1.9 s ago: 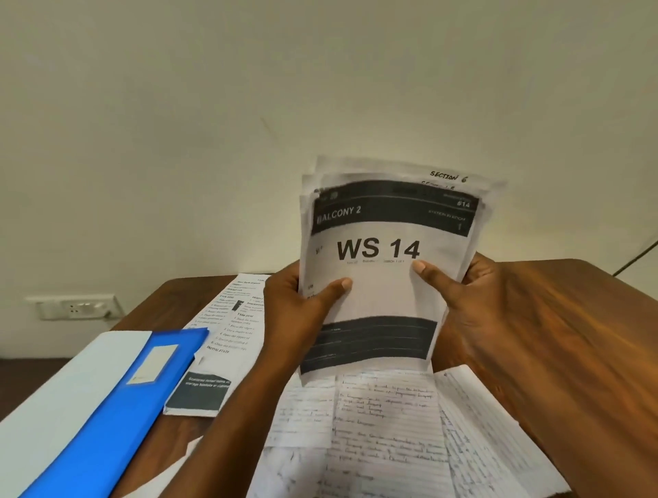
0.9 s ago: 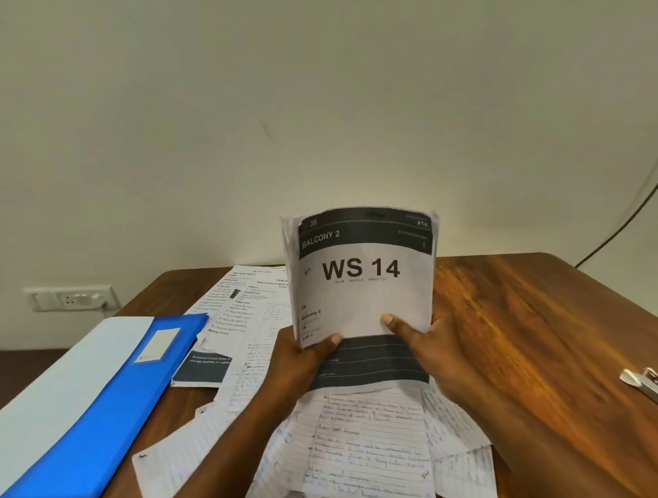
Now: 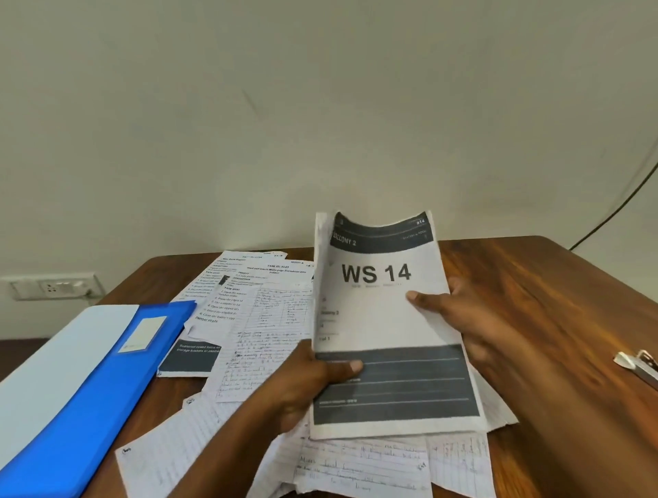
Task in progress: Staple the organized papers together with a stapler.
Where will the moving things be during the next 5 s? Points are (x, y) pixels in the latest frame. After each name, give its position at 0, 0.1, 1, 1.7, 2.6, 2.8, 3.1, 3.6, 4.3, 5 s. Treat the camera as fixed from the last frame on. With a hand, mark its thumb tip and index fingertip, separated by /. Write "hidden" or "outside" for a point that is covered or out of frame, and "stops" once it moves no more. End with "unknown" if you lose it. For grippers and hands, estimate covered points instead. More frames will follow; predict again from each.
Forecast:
paper stack with WS 14 cover: (386, 327) (390, 336) (395, 382) (400, 389) (402, 392) (403, 392) (404, 392) (405, 394) (407, 401) (404, 403)
left hand: (360, 371)/(354, 350) (360, 354)/(354, 336) (355, 318)/(360, 312) (357, 325)/(360, 309) (359, 329)/(364, 317) (360, 329)/(363, 318) (360, 329)/(365, 316) (361, 331)/(368, 323) (363, 334)/(370, 331) (357, 334)/(361, 329)
right hand: (407, 294)/(410, 282) (410, 306)/(414, 292) (359, 313)/(368, 285) (371, 310)/(378, 287) (368, 318)/(376, 286) (369, 315)/(376, 284) (372, 313)/(380, 295) (377, 304)/(376, 289) (373, 314)/(375, 308) (379, 317)/(383, 300)

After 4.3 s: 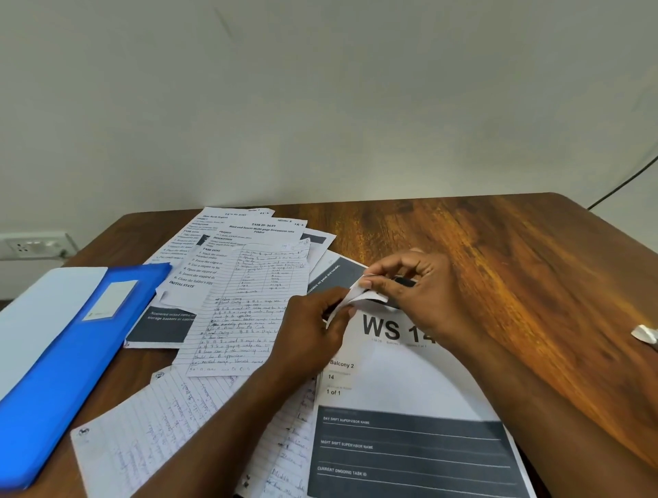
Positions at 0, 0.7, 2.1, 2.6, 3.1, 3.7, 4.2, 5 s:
paper stack with WS 14 cover: (401, 378) (397, 379) (384, 366) (360, 346) (359, 347) (358, 350) (354, 331) (303, 268)
left hand: (353, 303)/(362, 300) (347, 303)/(352, 298) (333, 287)/(337, 279) (306, 281)/(310, 273) (305, 281)/(309, 275) (305, 282)/(309, 273) (292, 272)/(292, 264) (283, 283)/(275, 268)
right hand: (365, 281)/(368, 274) (372, 285)/(378, 265) (383, 259)/(392, 235) (427, 241)/(429, 229) (425, 243)/(435, 226) (426, 242)/(427, 230) (431, 236)/(419, 231) (408, 271)/(390, 275)

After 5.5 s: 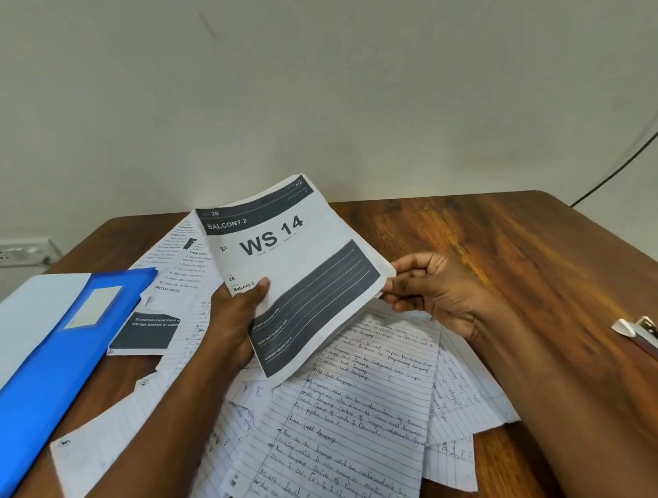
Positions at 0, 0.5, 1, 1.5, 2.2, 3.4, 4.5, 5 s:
paper stack with WS 14 cover: (290, 270) (283, 265) (312, 270) (373, 254) (366, 262) (376, 244) (359, 186) (353, 233)
left hand: (270, 285)/(261, 270) (265, 284)/(255, 268) (283, 280)/(274, 265) (331, 293)/(329, 261) (335, 291)/(329, 267) (323, 283)/(317, 252) (308, 253)/(299, 239) (306, 239)/(293, 224)
right hand: (388, 292)/(384, 277) (394, 268)/(384, 255) (389, 275)/(392, 269) (405, 286)/(402, 279) (404, 289)/(400, 283) (410, 276)/(407, 270) (387, 211)/(426, 194) (390, 205)/(409, 190)

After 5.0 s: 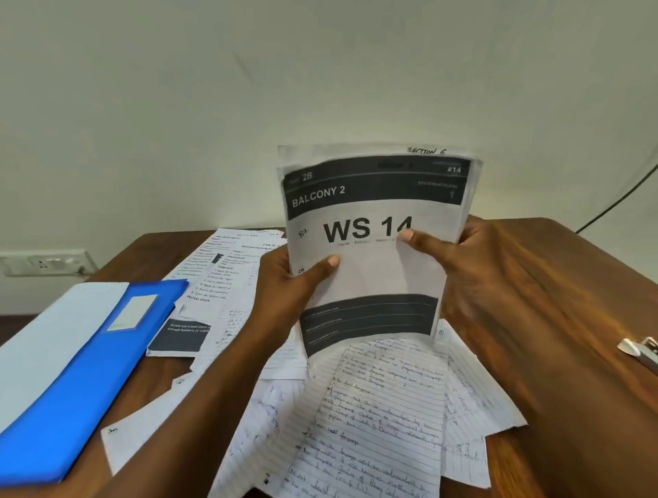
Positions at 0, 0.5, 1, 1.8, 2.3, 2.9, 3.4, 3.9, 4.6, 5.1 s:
paper stack with WS 14 cover: (374, 252) (368, 252) (372, 238) (378, 241) (368, 264) (371, 265) (362, 277) (340, 277) (344, 288) (342, 311)
left hand: (332, 256)/(321, 242) (342, 290)/(325, 279) (325, 282)/(320, 275) (300, 262)/(298, 242) (303, 290)/(277, 282) (306, 283)/(283, 276) (301, 305)/(278, 301) (297, 321)/(280, 308) (405, 349)/(399, 297) (405, 341)/(404, 344)
right hand: (408, 227)/(424, 215) (384, 268)/(407, 243) (426, 222)/(428, 212) (440, 234)/(441, 218) (416, 273)/(432, 249) (418, 282)/(432, 257) (409, 294)/(431, 268) (427, 321)/(422, 307) (428, 323)/(430, 313) (421, 332)/(422, 325)

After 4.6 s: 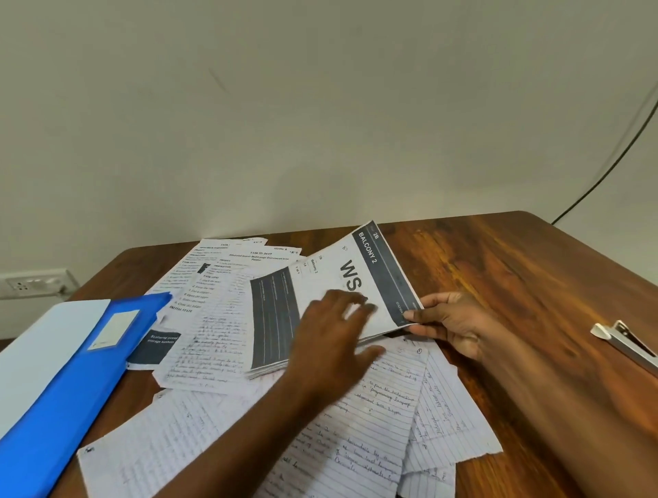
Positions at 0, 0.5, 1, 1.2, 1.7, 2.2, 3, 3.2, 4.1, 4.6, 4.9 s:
paper stack with WS 14 cover: (324, 293) (324, 315) (317, 324) (317, 322) (320, 326) (320, 328) (309, 324) stops
white and metal stapler: (627, 344) (627, 344) (627, 344) (642, 340) (628, 347) (513, 346) (416, 345) stops
left hand: (386, 349)/(377, 298) (387, 341)/(386, 344) (385, 343)/(387, 344) (387, 344)/(388, 343) (391, 340)/(390, 342) (390, 337)/(386, 343) (380, 336)/(379, 341) (379, 337)/(378, 340) (381, 343)/(380, 335) stops
right hand: (409, 322)/(410, 312) (402, 331)/(404, 324) (579, 331)/(618, 328) (595, 338)/(624, 336) (575, 343)/(601, 337) (466, 329)/(473, 330) (405, 329)/(404, 348) (402, 331)/(406, 349) (401, 326)/(401, 338) stops

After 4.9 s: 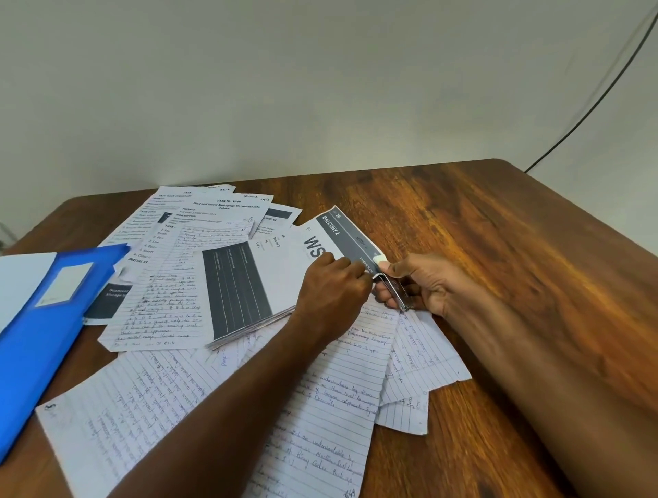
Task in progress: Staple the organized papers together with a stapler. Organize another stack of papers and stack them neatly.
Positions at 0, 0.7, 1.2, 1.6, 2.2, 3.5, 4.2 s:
paper stack with WS 14 cover: (288, 272) (285, 273) (311, 267) (326, 266) (320, 224) (504, 273) (500, 257)
white and metal stapler: (392, 284) (427, 297) stops
loose handwritten and printed sheets: (239, 357) (239, 357) (239, 357) (239, 357) (239, 357) (239, 357) (283, 338)
left hand: (359, 288)/(358, 279) (358, 284)/(354, 274) (358, 235)/(325, 208) (310, 246)/(292, 213) (285, 183)/(287, 181) (505, 278)/(482, 249) (425, 294)/(386, 238)
right hand: (376, 273)/(379, 282) (381, 252)/(410, 269) (391, 242)/(388, 240) (419, 217)/(410, 213) (409, 211)/(407, 199) (551, 248)/(568, 242) (413, 273)/(432, 263)

